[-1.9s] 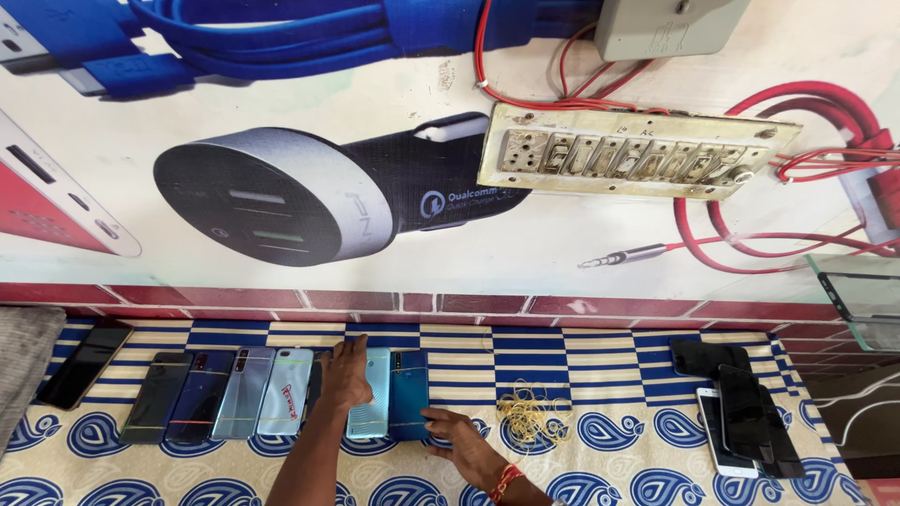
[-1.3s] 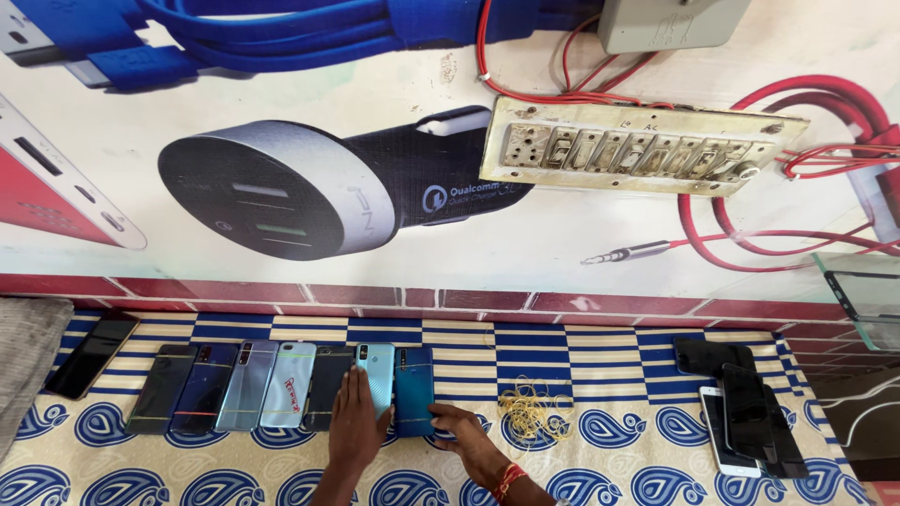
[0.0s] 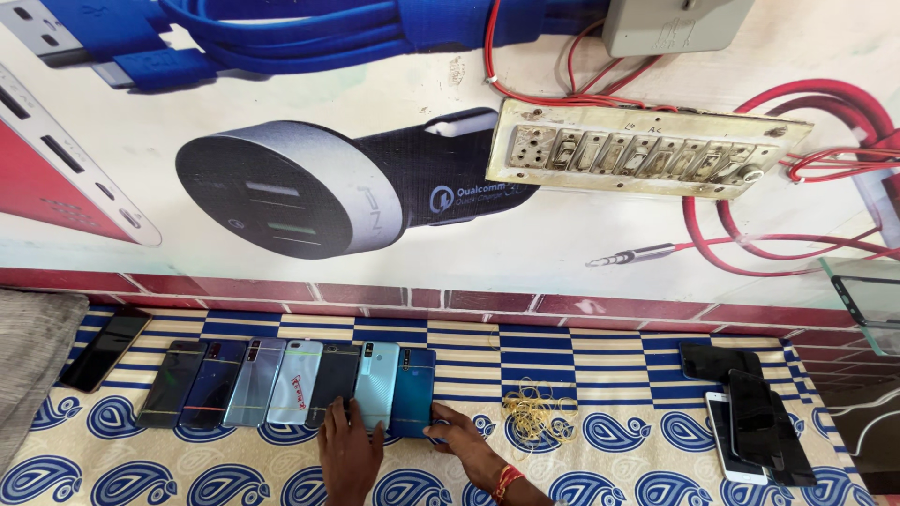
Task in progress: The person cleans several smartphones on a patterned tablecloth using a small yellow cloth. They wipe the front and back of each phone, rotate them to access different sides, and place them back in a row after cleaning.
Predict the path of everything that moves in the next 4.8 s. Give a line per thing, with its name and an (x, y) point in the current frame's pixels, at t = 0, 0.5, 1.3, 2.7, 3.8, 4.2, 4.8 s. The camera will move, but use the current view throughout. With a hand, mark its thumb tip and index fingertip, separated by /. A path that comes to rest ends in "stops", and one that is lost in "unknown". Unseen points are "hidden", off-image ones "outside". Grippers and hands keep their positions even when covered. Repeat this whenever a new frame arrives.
yellow rubber band: hidden hidden hidden (523, 413) (543, 427) (502, 423) hidden
left hand: (379, 421)/(350, 395) (420, 449)/(419, 411) (490, 407)/(499, 396) (518, 416)/(518, 406) (538, 414)/(536, 413) (517, 422)/(514, 417) (597, 452)/(606, 440)
right hand: (412, 418)/(417, 397) (418, 421)/(411, 406) (525, 425)/(521, 416) (528, 413)/(531, 408) (552, 430)/(548, 428) (656, 425)/(690, 414) (688, 436)/(733, 424)

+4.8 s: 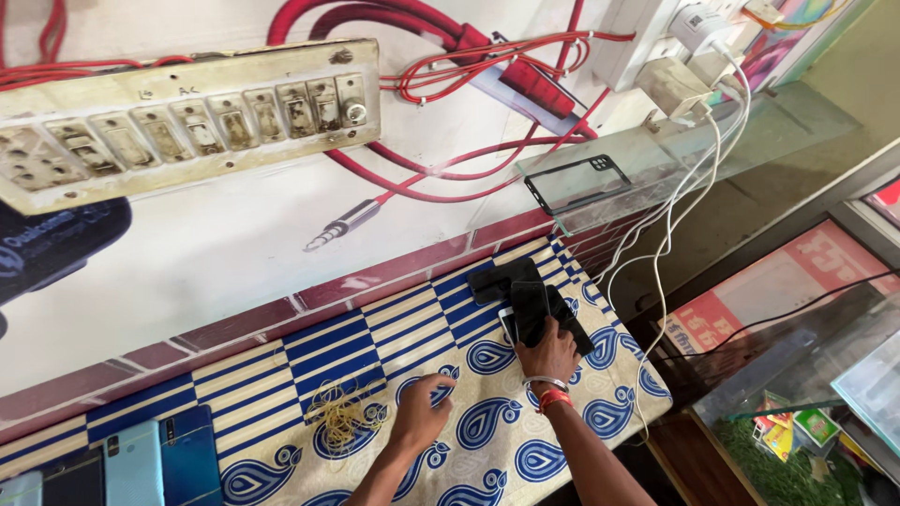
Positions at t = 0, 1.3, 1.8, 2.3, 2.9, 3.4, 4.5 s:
dark grey Samsung smartphone: (530, 313) (429, 370) (419, 399) (374, 444) (350, 449) (339, 459) (328, 470)
left hand: (450, 399)/(455, 383) (418, 370)/(418, 372) (363, 401)/(360, 385) (345, 433)/(357, 428) (343, 438)/(351, 430) (327, 438)/(333, 430) (325, 435)/(334, 434)
right hand: (518, 342)/(547, 314) (437, 392)/(434, 367) (437, 370)/(410, 375) (397, 404)/(369, 416) (379, 409)/(365, 427) (374, 413)/(354, 433) (365, 415)/(338, 436)

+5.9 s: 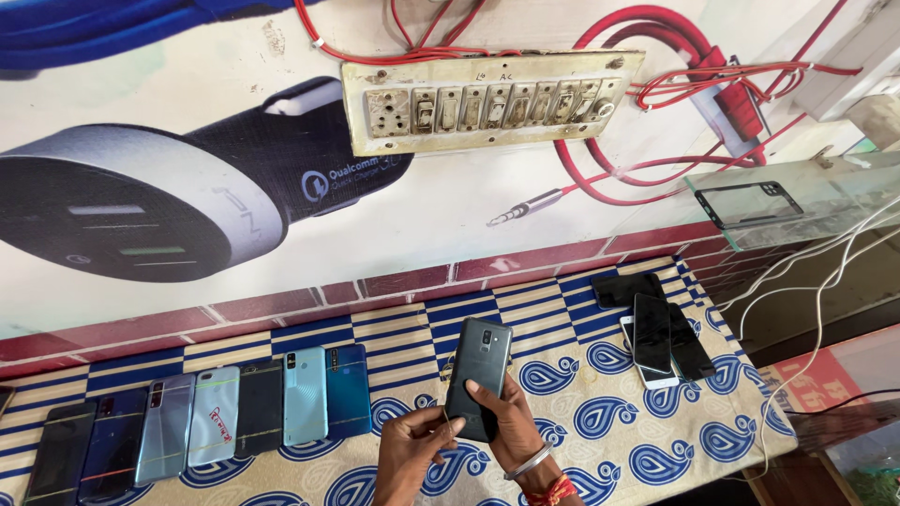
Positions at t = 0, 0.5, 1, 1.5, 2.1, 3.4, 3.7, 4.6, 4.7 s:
dark grey Samsung smartphone: (477, 379) (474, 384) (461, 403) (453, 440) (450, 457) (467, 422) (470, 421) (472, 411) (469, 413)
left hand: (458, 421)/(455, 417) (440, 407)/(436, 403) (416, 385)/(416, 383) (415, 401)/(416, 410) (442, 414)/(433, 409) (427, 395)/(411, 406) (357, 371)/(367, 385) (388, 373)/(368, 338) (415, 376)/(372, 336)
right hand: (471, 382)/(470, 369) (500, 365)/(477, 363) (539, 359)/(469, 375) (499, 382)/(448, 416) (449, 448)/(416, 436) (457, 382)/(432, 399) (472, 371)/(433, 395) (478, 367)/(442, 372) (469, 375)/(441, 377)

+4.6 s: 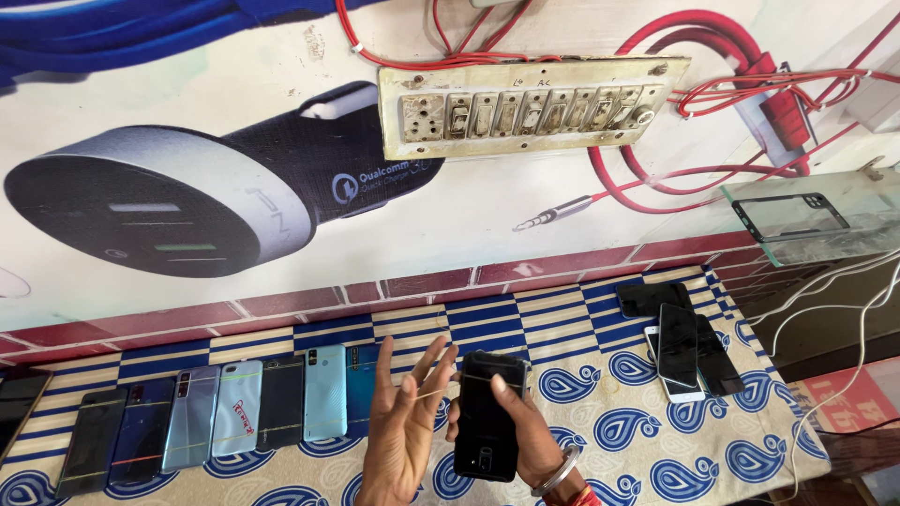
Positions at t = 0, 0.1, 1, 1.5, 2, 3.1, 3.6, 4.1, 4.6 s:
dark grey Samsung smartphone: (489, 417) (487, 419) (478, 445) (467, 437) (438, 440) (468, 439) (471, 430) stops
yellow rubber band: (453, 384) (467, 383) hidden hidden hidden (453, 404) (464, 391) stops
left hand: (408, 376)/(388, 338) (435, 381)/(392, 336) (498, 409)/(452, 353) (477, 391)/(460, 395) (453, 420)/(448, 425) (426, 379)/(444, 384) (440, 378)/(454, 388) (435, 376)/(450, 385) (439, 390)/(453, 383)
right hand: (498, 373)/(460, 376) (488, 381)/(459, 381) (448, 443)/(443, 442) (440, 444)/(434, 414) (422, 473)/(430, 458) (477, 377)/(423, 430) (498, 368)/(431, 405) (494, 380)/(438, 401) (501, 381)/(451, 399)

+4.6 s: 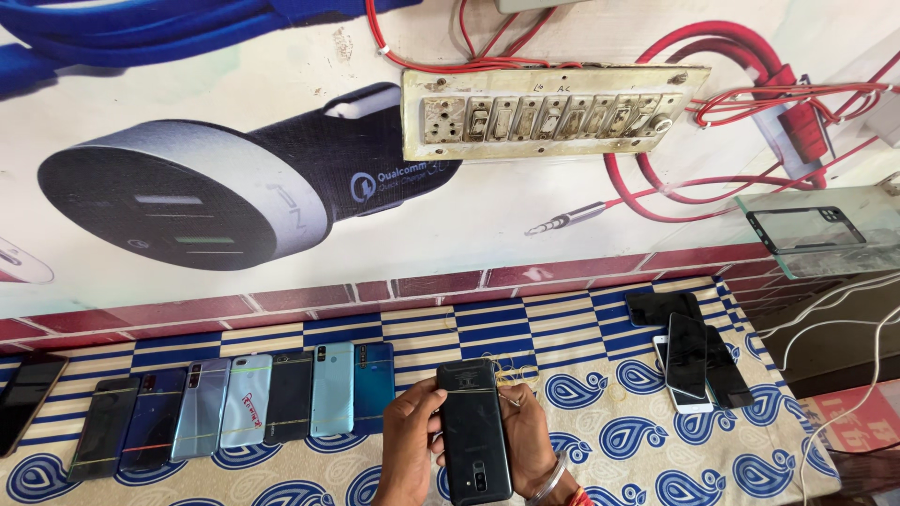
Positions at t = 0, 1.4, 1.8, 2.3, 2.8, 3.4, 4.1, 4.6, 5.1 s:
dark grey Samsung smartphone: (472, 432) (474, 427) (477, 427) (480, 426) (477, 425) (470, 424) (480, 383) (479, 390) (475, 390)
yellow rubber band: (470, 391) (470, 382) (473, 381) (476, 379) (473, 374) (463, 374) (477, 403) (488, 425) (479, 435)
left hand: (445, 391)/(458, 384) (446, 389)/(455, 373) (449, 390)/(455, 371) (446, 391)/(452, 370) (439, 385)/(447, 368) (447, 383)/(450, 371) (463, 393)/(468, 372) (460, 438)/(463, 440) (448, 441)/(460, 425)
right hand: (507, 385)/(456, 401) (507, 382)/(466, 391) (510, 377)/(463, 393) (516, 376)/(468, 392) (512, 376)/(468, 388) (500, 376)/(457, 384) (500, 367)/(453, 379) (519, 367)/(470, 378) (511, 373)/(467, 377)

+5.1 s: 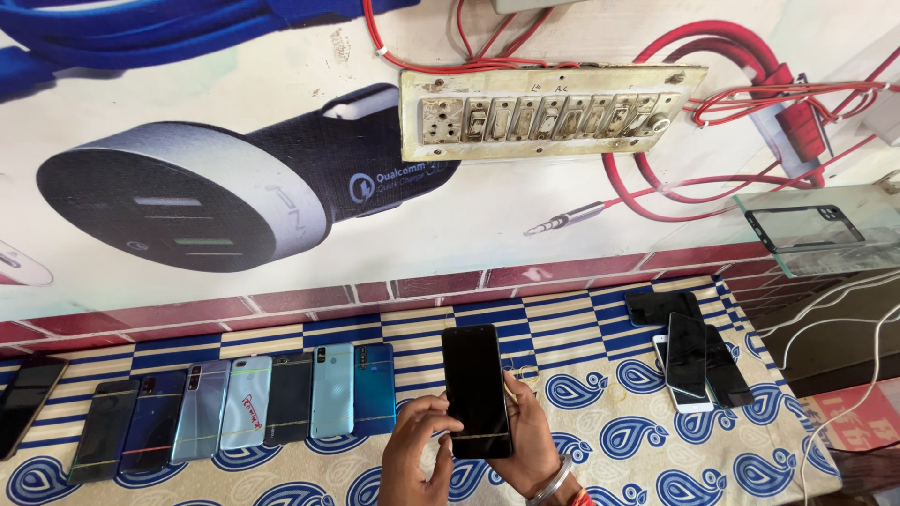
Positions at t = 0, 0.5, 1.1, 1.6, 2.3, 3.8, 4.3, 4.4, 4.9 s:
dark grey Samsung smartphone: (475, 391) (477, 392) (484, 398) (487, 399) (470, 414) (476, 405) (464, 420) (459, 423) (450, 411)
yellow rubber band: (480, 436) (481, 437) (487, 445) (490, 446) (480, 465) (485, 452) (471, 467) (468, 471) hidden
left hand: (448, 442)/(461, 426) (449, 419)/(438, 383) (472, 402)/(455, 368) (490, 415)/(466, 369) (474, 339)/(456, 356) (512, 415)/(445, 328) (444, 330)/(433, 348) (448, 327)/(437, 335) (549, 403)/(521, 356)
right hand: (511, 373)/(467, 377) (511, 377)/(461, 385) (524, 376)/(470, 385) (523, 370)/(466, 380) (498, 376)/(440, 397) (509, 373)/(473, 375) (483, 381)/(427, 409) (476, 384)/(425, 409) (528, 383)/(454, 388)

